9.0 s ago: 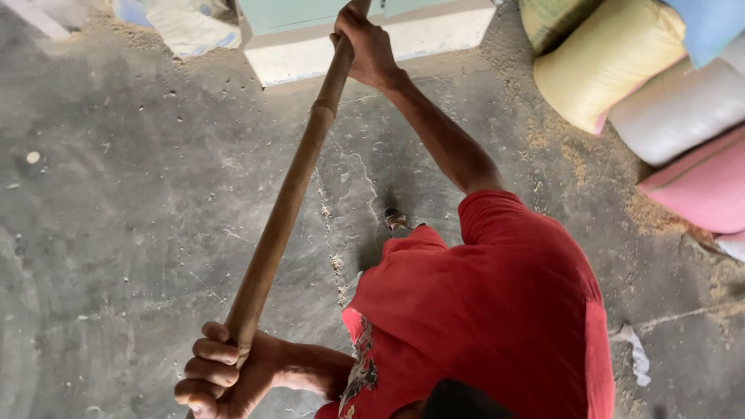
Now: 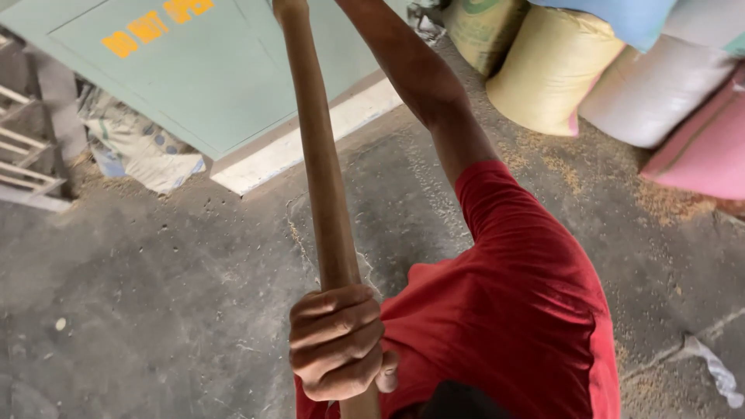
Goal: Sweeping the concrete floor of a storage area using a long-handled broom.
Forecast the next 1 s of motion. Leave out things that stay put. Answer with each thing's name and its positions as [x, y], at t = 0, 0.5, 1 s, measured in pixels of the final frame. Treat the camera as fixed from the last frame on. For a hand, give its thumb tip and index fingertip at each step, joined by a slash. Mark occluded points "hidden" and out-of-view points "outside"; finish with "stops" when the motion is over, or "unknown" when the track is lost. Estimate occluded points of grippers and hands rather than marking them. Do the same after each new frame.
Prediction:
long bamboo broom handle: [321, 157] [205, 223] [231, 167]
left hand: [393, 343]/[372, 343] [337, 356]/[325, 360] [332, 289]/[317, 293]

